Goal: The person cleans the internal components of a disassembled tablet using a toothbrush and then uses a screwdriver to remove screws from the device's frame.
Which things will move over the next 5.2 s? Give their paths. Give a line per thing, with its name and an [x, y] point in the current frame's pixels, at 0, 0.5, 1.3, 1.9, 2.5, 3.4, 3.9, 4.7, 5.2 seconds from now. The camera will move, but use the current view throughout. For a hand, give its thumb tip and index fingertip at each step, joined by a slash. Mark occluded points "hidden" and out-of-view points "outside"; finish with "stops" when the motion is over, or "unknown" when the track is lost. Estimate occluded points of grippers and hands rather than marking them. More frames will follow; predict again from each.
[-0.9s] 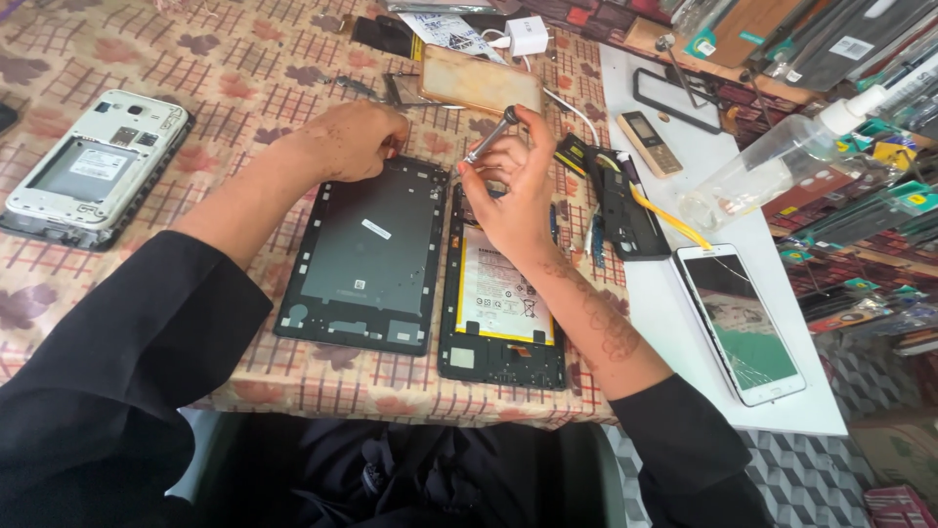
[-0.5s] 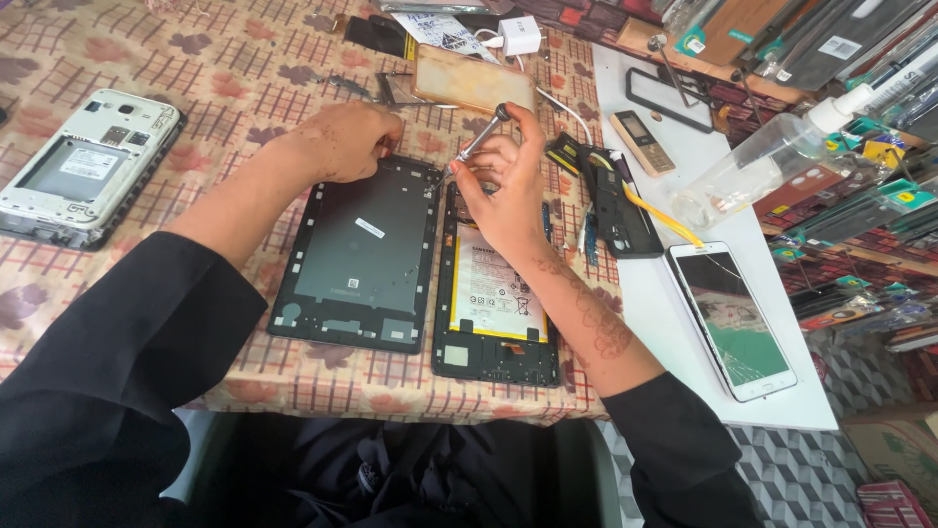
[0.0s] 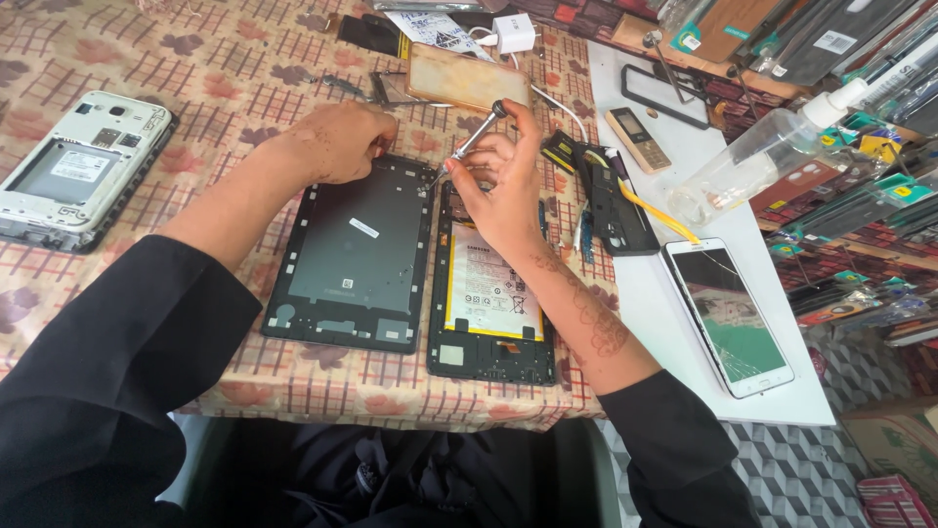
silver precision screwdriver: [476, 135] [476, 136] [478, 138] [475, 139] [483, 133] [560, 153] [548, 158] [534, 171] [532, 173]
left hand: [361, 152]/[373, 150] [380, 158]/[398, 147] [404, 178]/[421, 185] [403, 178]/[419, 185] [406, 176]/[427, 171] [479, 252]/[490, 226] stops
right hand: [453, 164]/[505, 103] [454, 165]/[503, 103] [455, 165]/[509, 105] [453, 168]/[503, 106] [458, 160]/[515, 100] [540, 184]/[593, 116] [528, 187]/[575, 121] [525, 196]/[557, 137] [514, 192]/[547, 144]

